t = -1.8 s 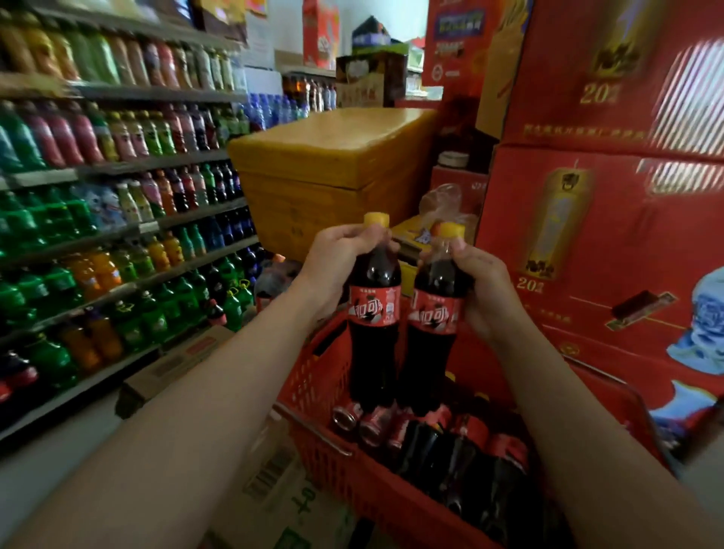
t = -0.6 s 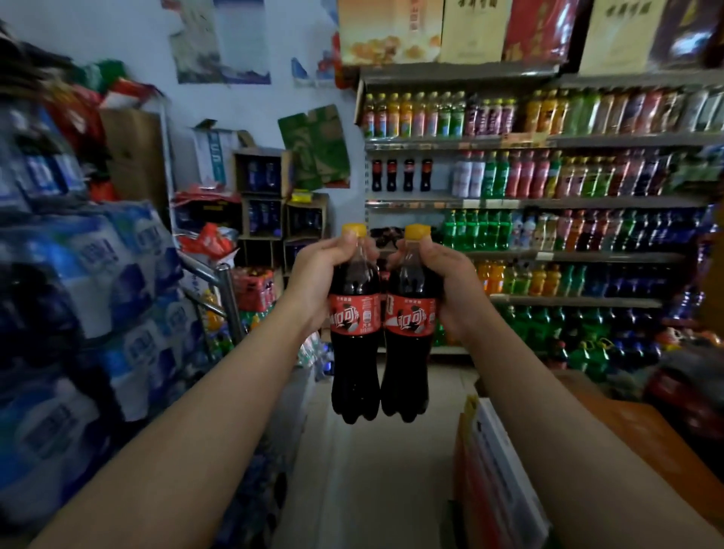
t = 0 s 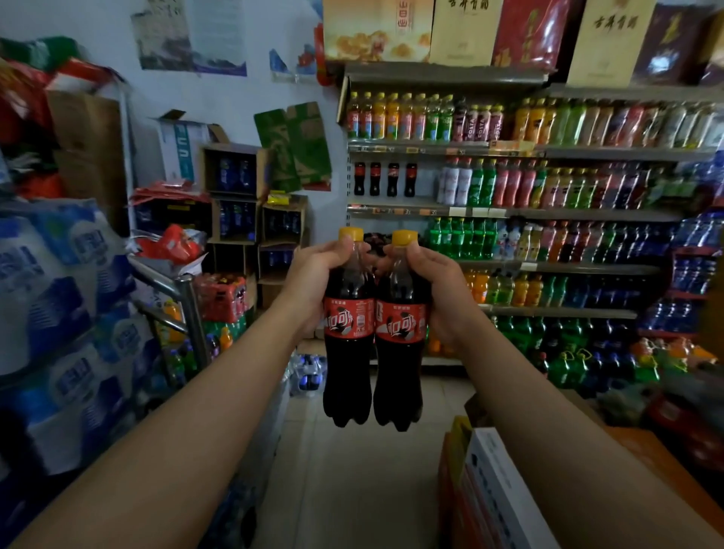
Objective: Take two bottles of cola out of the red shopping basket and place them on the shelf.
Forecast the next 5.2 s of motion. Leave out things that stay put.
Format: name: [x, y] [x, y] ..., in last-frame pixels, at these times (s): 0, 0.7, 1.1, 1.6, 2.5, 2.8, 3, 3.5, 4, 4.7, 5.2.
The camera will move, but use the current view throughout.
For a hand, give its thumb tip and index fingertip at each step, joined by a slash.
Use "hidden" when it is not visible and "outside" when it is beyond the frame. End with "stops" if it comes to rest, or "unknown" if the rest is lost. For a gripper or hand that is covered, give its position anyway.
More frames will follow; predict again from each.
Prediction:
cola bottle with yellow cap and white lettering: [348, 328] [373, 254] [360, 233] [367, 211] [365, 172] [362, 176] stops
cola bottle with yellow cap and white lettering: [399, 331] [400, 254] [381, 232] [383, 210] [378, 173] [375, 177] stops
left hand: [350, 237]/[366, 248] [375, 210]/[382, 216] [363, 198]/[367, 204] [370, 185]/[374, 189] [367, 156]/[371, 155] [364, 161]/[367, 160] [365, 159]/[367, 160] [362, 168]/[361, 164] [362, 190]/[359, 184] stops
right hand: [409, 244]/[386, 253] [403, 212]/[392, 215] [383, 199]/[376, 202] [386, 185]/[380, 188] [381, 155]/[375, 156] [377, 161]/[371, 162] [377, 159]/[372, 160] [372, 179]/[374, 170] [372, 193]/[375, 185] stops

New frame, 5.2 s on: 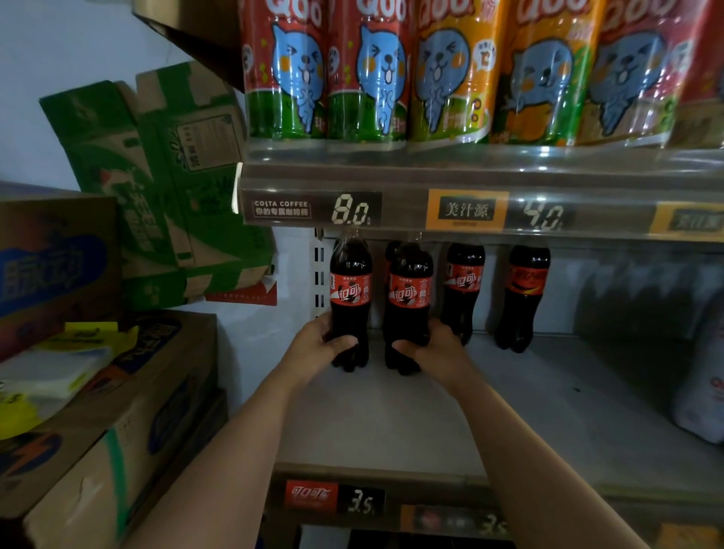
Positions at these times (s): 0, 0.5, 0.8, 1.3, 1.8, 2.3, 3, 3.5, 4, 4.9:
left hand: [356, 338]/[346, 312] [357, 337]/[346, 310] [354, 339]/[346, 317] [331, 323]/[316, 309] [354, 430]/[341, 408] unknown
right hand: [394, 342]/[409, 318] [394, 342]/[408, 319] [394, 344]/[407, 321] [433, 315]/[433, 319] [484, 414]/[464, 438] unknown

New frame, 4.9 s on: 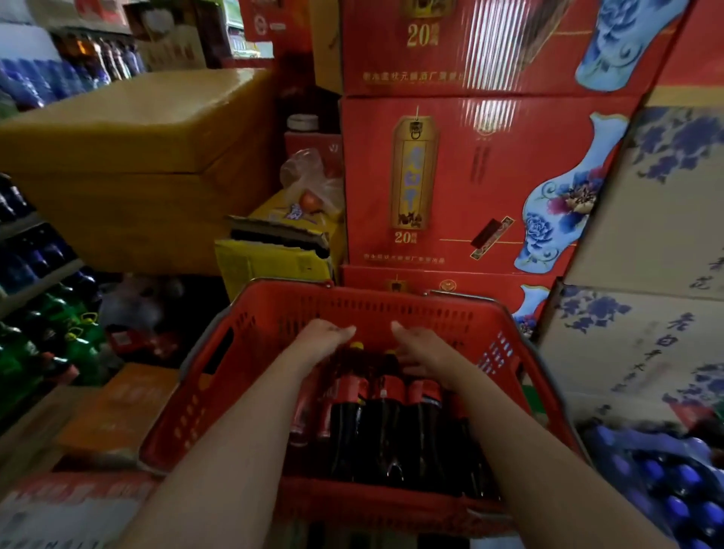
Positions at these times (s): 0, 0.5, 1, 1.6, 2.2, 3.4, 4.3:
cola bottle with rainbow-striped red label: [348, 413] [353, 414] [323, 416] [296, 377] [118, 323] hidden hidden
cola bottle with yellow cap and black lettering: [388, 415] [392, 416] [375, 425] [361, 408] [267, 286] hidden hidden
left hand: [358, 326]/[349, 342] [369, 348]/[357, 360] [342, 337]/[336, 348] [290, 298]/[303, 314] outside/[66, 172] unknown
right hand: [391, 320]/[389, 338] [374, 351]/[381, 358] [361, 365]/[367, 362] [344, 410]/[345, 376] [250, 235]/[232, 228] unknown

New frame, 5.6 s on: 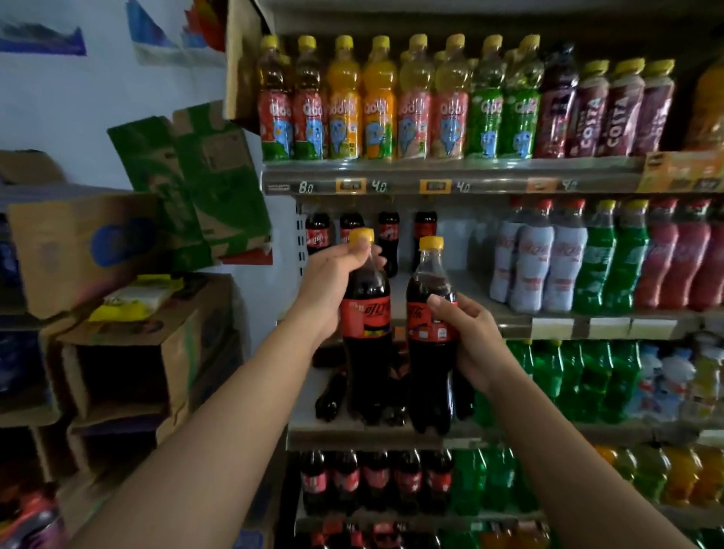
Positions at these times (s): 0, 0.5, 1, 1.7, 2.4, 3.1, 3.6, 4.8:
cola bottle with rainbow-striped red label: [366, 328] [395, 235] [392, 248] [393, 247] stops
cola bottle with yellow cap and black lettering: [431, 334] [433, 238] [423, 248] [433, 251] [439, 246] [432, 242] stops
left hand: [368, 241]/[382, 254] [396, 190]/[406, 191] [397, 220]/[405, 215] [398, 236]/[394, 228] [400, 268]/[388, 251] [397, 262]/[389, 251] stops
right hand: [431, 307]/[423, 300] [434, 224]/[425, 216] [423, 245]/[417, 230] [416, 270]/[432, 252] [431, 266]/[442, 250] [429, 264]/[435, 249] [422, 273]/[432, 254] [422, 273]/[432, 253]

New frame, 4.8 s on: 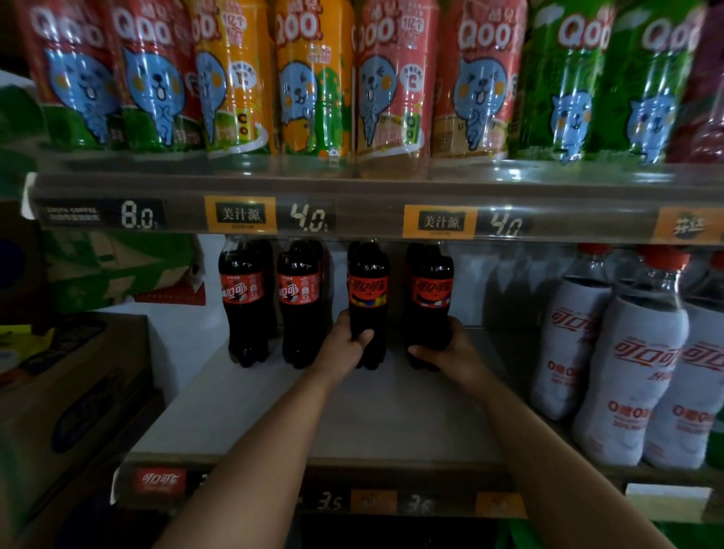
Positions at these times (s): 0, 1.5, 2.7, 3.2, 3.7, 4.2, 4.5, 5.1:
cola bottle with rainbow-striped red label: [368, 298] outside stops
cola bottle with yellow cap and black lettering: [429, 298] [465, 485] stops

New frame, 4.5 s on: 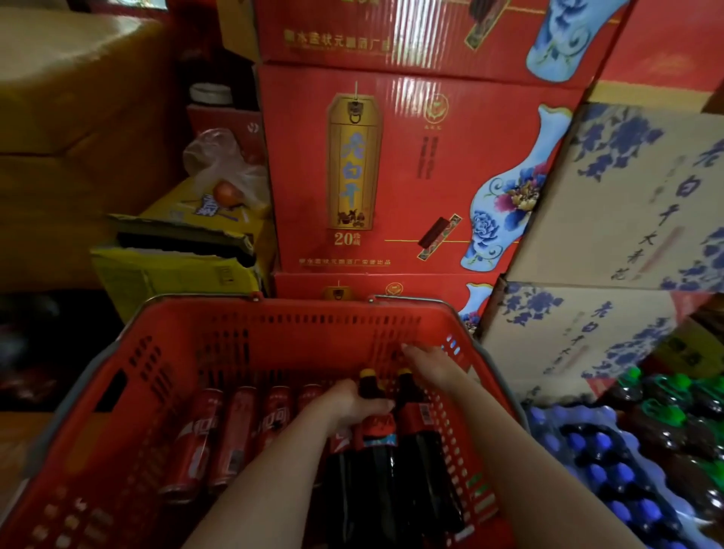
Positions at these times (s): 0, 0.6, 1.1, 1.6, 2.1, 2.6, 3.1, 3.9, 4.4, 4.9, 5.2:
cola bottle with blue-striped red label: [378, 451] [324, 427] [311, 443] [311, 441] [314, 433] [294, 393] [235, 386] hidden hidden hidden hidden
cola bottle with yellow cap and red label: [424, 444] [424, 440] [420, 442] [420, 448] [410, 451] [384, 375] [339, 365] hidden hidden hidden hidden
left hand: [393, 400]/[377, 398] [350, 378]/[337, 377] [336, 393]/[324, 391] [334, 388]/[321, 370] [339, 386]/[333, 367] [302, 333]/[305, 313] [221, 302]/[215, 276] unknown
right hand: [402, 344]/[395, 358] [380, 370]/[384, 365] [369, 377]/[388, 369] [385, 409]/[380, 381] [385, 426]/[375, 376] [370, 338]/[362, 308] [303, 316]/[279, 286] unknown

